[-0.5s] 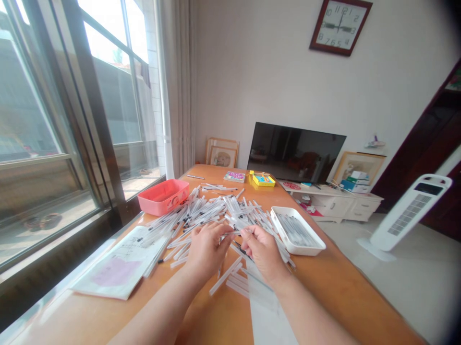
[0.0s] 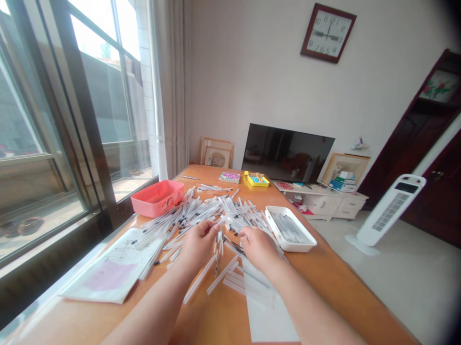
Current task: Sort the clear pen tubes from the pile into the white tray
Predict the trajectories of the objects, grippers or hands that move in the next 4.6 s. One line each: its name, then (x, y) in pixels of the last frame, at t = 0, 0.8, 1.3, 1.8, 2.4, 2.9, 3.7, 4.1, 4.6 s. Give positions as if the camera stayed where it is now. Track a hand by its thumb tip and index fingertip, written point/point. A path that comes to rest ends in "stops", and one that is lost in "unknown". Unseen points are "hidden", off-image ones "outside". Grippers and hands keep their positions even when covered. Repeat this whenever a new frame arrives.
clear pen tube: (218, 226) (214, 225) (220, 231) (231, 234) (233, 236) (233, 236) (232, 239) stops
left hand: (221, 226)/(220, 232) (218, 224)/(217, 232) (228, 229)/(224, 239) (233, 236)/(228, 246) (235, 238)/(231, 246) (234, 239)/(229, 247) stops
right hand: (245, 237)/(240, 237) (236, 233)/(235, 234) (247, 229)/(246, 227) (252, 228)/(250, 227) (250, 230)/(249, 229) (250, 231)/(249, 230) (251, 233)/(249, 235) (250, 228)/(253, 245) (249, 229)/(253, 244)

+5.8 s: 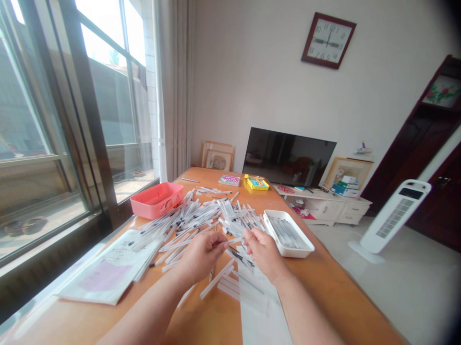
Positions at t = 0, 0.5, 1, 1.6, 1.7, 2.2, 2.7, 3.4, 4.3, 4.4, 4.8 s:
clear pen tube: (230, 241) (230, 241) (230, 241) (223, 233) (223, 231) (233, 231) (237, 227) (290, 216) hidden hidden hidden
left hand: (230, 244)/(226, 251) (229, 243)/(225, 251) (228, 244)/(224, 254) (208, 222)/(213, 228) (205, 220)/(211, 231) (220, 228)/(218, 237) (225, 233)/(223, 238) (222, 228)/(218, 237) (212, 226)/(209, 233) stops
right hand: (247, 230)/(247, 244) (245, 232)/(247, 244) (244, 233)/(244, 240) (253, 227)/(252, 232) (254, 226)/(253, 231) (257, 225)/(255, 229) (236, 235)/(230, 238) (290, 225)/(290, 226) (286, 232)/(281, 229) (286, 232)/(281, 228) (289, 231)/(285, 226)

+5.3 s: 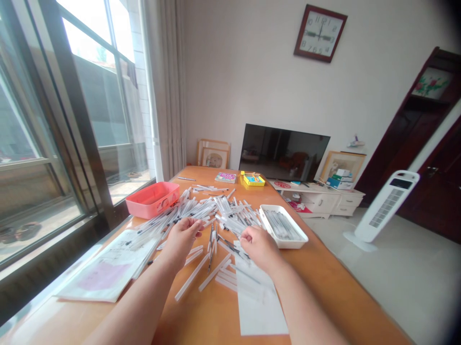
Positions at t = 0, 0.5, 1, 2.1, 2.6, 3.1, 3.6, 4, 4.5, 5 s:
clear pen tube: hidden hidden hidden hidden hidden (201, 223) (202, 218) (204, 226) (224, 241) (226, 243)
thin black ink refill: hidden hidden hidden hidden (247, 223) (249, 222) (248, 223) (257, 215) (263, 215) (259, 217)
left hand: (206, 221)/(202, 227) (201, 219)/(198, 225) (191, 215)/(188, 220) (204, 235)/(209, 229) (202, 236)/(207, 235) (206, 226)/(208, 222) (208, 220)/(208, 219) (205, 216)/(208, 217) (229, 243)/(231, 254) (230, 243)/(226, 262)
right hand: (246, 239)/(245, 242) (241, 246)/(240, 250) (238, 246)/(239, 249) (241, 234)/(242, 240) (249, 226)/(247, 228) (252, 224)/(248, 219) (244, 226)/(247, 212) (262, 216)/(257, 216) (273, 211)/(269, 209) (265, 213)/(260, 211)

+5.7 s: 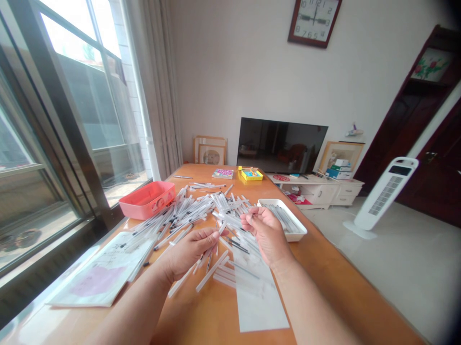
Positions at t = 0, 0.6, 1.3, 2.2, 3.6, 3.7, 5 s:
clear pen tube: (217, 235) (223, 239) (222, 238) (211, 228) (203, 222) (204, 222) (198, 221)
thin black ink refill: (246, 217) (247, 218) (234, 226) hidden hidden hidden hidden
left hand: (219, 235)/(227, 237) (225, 242)/(233, 248) (224, 240)/(228, 253) (213, 227)/(221, 228) (206, 222)/(212, 223) (206, 222)/(211, 223) (203, 221)/(208, 224)
right hand: (251, 213)/(249, 212) (251, 211)/(242, 216) (242, 216)/(233, 221) (256, 248)/(251, 247) (259, 258)/(256, 255) (257, 252)/(253, 250) (220, 230)/(219, 232)

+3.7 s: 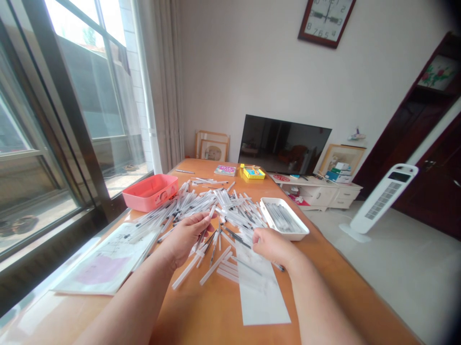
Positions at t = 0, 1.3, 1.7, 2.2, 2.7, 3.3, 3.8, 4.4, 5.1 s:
clear pen tube: (210, 217) (204, 216) (205, 218) (217, 231) (227, 232) (227, 233) stops
left hand: (213, 217)/(217, 218) (209, 216)/(213, 219) (211, 217)/(215, 221) (223, 230)/(228, 236) (228, 235)/(233, 242) (228, 235)/(232, 243) (229, 238)/(233, 245) (233, 238)/(236, 243) (233, 238)/(235, 244)
right hand: (260, 249)/(256, 247) (223, 226)/(222, 227) (223, 220)/(224, 222) (243, 222)/(243, 220) (241, 224)/(240, 225) (240, 229)/(238, 230) (239, 229)/(239, 234) (241, 223)/(241, 236) (239, 226)/(243, 236)

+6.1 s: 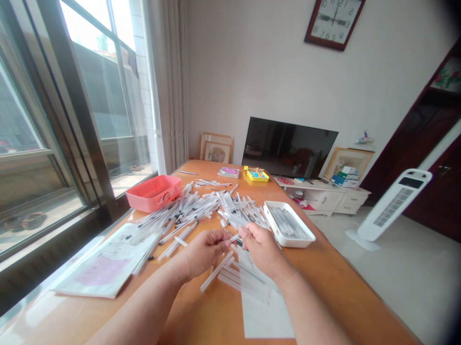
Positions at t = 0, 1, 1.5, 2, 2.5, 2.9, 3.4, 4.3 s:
clear pen tube: (232, 240) (232, 236) (213, 217) (205, 225) (203, 229) (204, 227) (205, 225) (216, 229)
left hand: (237, 244)/(238, 250) (234, 241)/(229, 252) (218, 221)/(217, 226) (211, 218)/(210, 222) (209, 217)/(207, 221) (208, 217)/(205, 220) (206, 214)/(202, 218) (211, 216)/(204, 221)
right hand: (243, 229)/(248, 245) (253, 221)/(251, 235) (260, 239)/(258, 240) (266, 255)/(262, 254) (258, 264)/(260, 260) (259, 254)/(260, 254) (243, 232)/(244, 234) (228, 236)/(230, 239)

